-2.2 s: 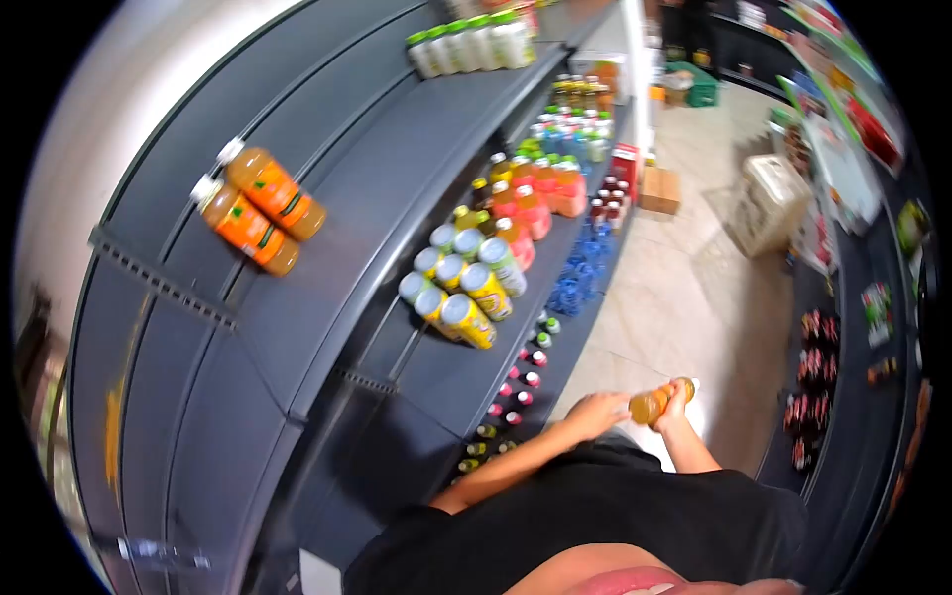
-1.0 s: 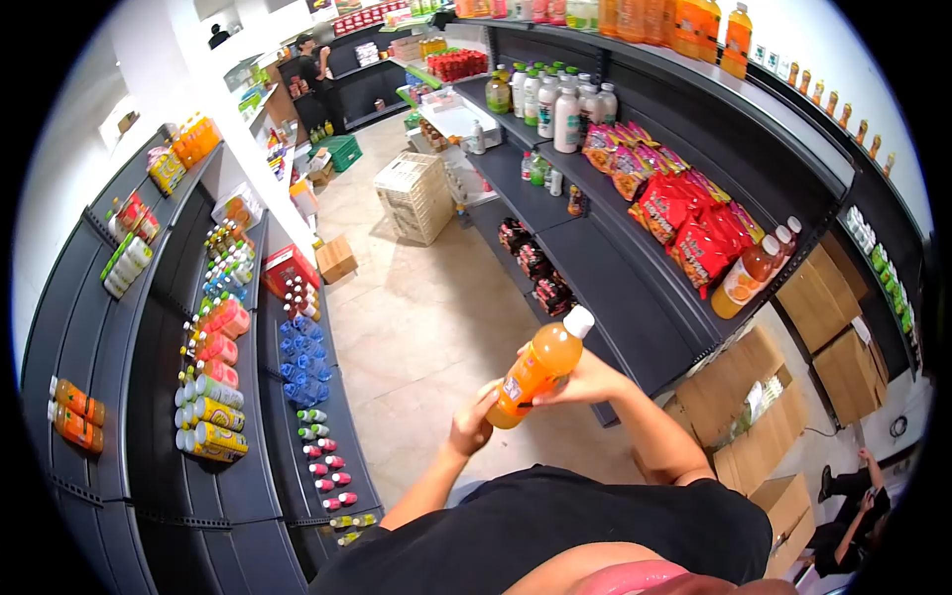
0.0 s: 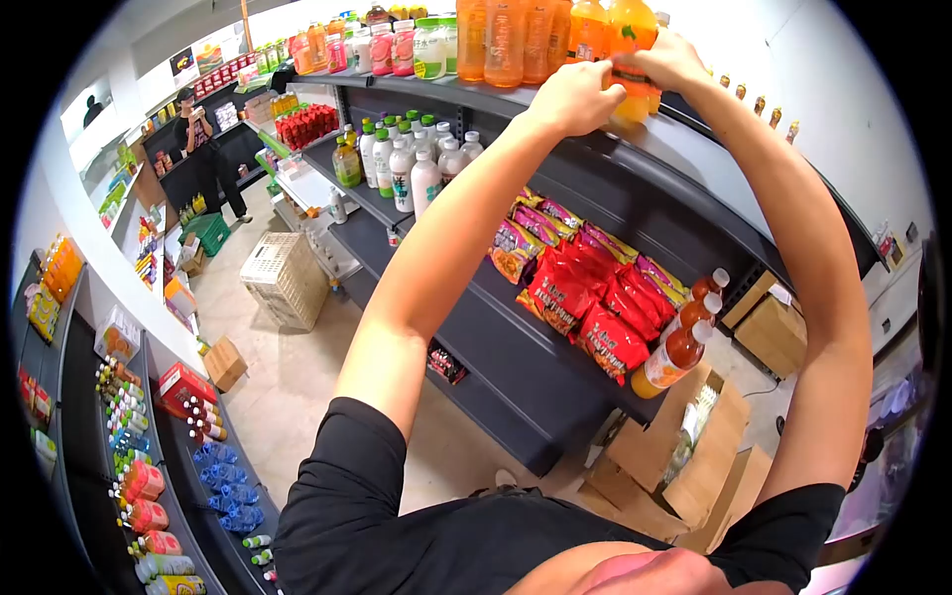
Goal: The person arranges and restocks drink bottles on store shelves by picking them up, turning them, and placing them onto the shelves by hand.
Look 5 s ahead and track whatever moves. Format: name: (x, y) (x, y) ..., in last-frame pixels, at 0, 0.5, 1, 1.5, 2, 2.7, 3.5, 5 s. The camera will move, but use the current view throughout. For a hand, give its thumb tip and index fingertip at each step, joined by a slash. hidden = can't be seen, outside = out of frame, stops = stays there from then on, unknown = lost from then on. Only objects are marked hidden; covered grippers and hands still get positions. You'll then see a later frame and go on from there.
left hand: (623, 90)/(607, 65) (632, 117)/(616, 90) (624, 106)/(613, 90) (396, 493)/(391, 486) outside outside unknown
right hand: (617, 57)/(634, 53) (620, 65)/(644, 70) (570, 79)/(605, 89) (465, 416)/(463, 406) (477, 457)/(481, 458) (391, 547)/(393, 545) (271, 522)/(274, 523) (180, 591)/(175, 576)

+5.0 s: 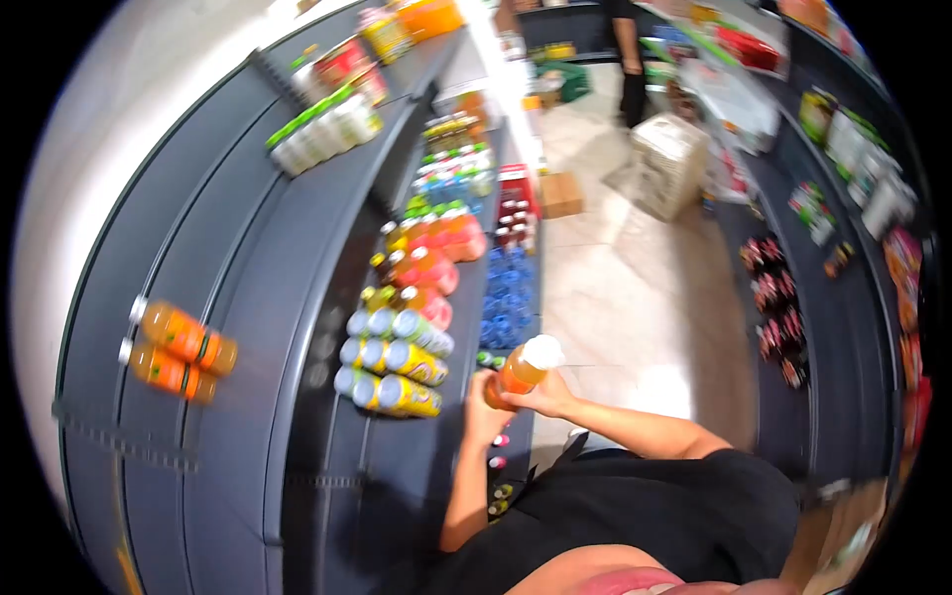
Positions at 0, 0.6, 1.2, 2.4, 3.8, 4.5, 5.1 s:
orange juice bottle with white cap: (521, 373) (665, 526) (791, 463) hidden hidden hidden hidden
left hand: (517, 407)/(497, 375) (628, 542)/(649, 516) (755, 482)/(769, 453) unknown
right hand: (503, 394)/(507, 369) (647, 529)/(654, 520) (765, 477)/(774, 462) unknown

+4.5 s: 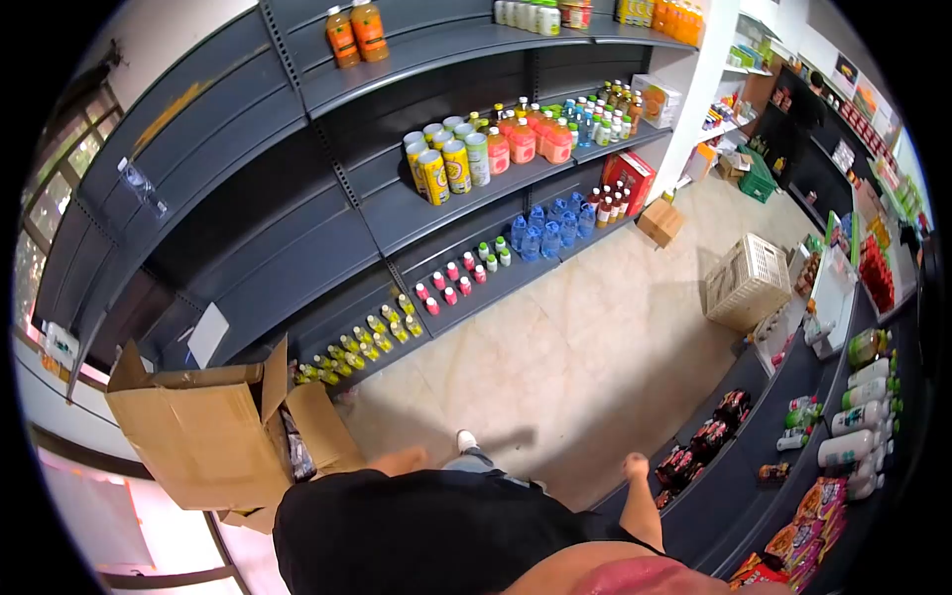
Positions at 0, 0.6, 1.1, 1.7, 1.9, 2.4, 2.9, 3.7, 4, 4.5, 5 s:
orange juice bottle with white cap: (369, 31) (369, 31) (369, 31) (373, 33) (358, 36) (291, 62) (401, 285) (491, 393) (540, 437) (697, 558) hidden
left hand: (436, 456)/(437, 461) (487, 414)/(492, 412) (385, 186)/(386, 182) (317, 81)/(313, 73) (305, 84)/(305, 70) (309, 80)/(287, 69) (397, 305)/(407, 294) (476, 408)/(496, 393) (519, 445)/(547, 433) (679, 556)/(711, 543) unknown
right hand: (625, 453)/(622, 456) (450, 394)/(451, 390) (420, 103)/(427, 94) (361, 42)/(379, 35) (351, 47)/(369, 38) (303, 93)/(316, 74) (382, 308)/(398, 300) (461, 404)/(484, 399) (502, 438)/(530, 438) (675, 551)/(709, 570) unknown

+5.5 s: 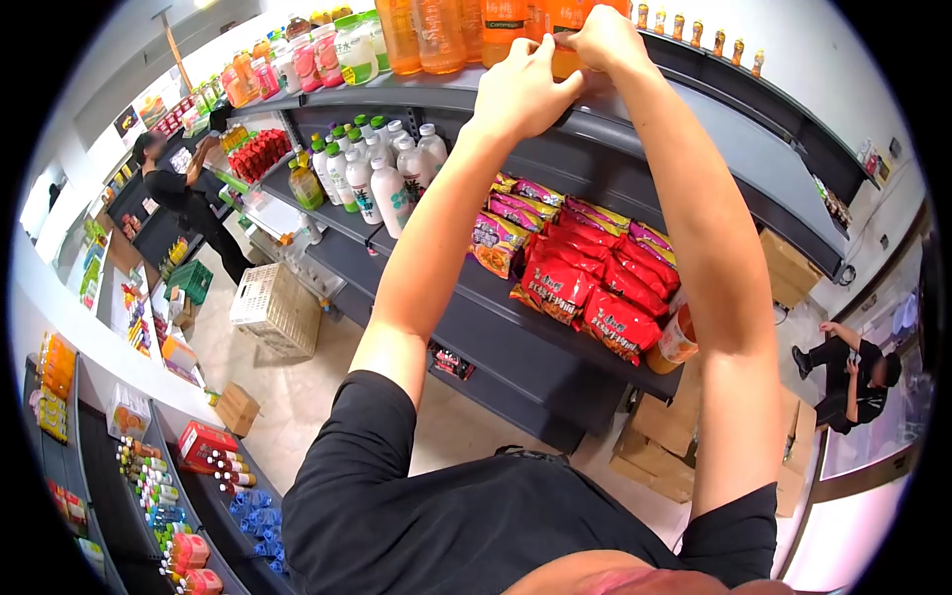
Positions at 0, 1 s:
left hand: (584, 76)/(541, 36) (490, 412)/(488, 417)
right hand: (563, 37)/(587, 28) (515, 432)/(516, 431)

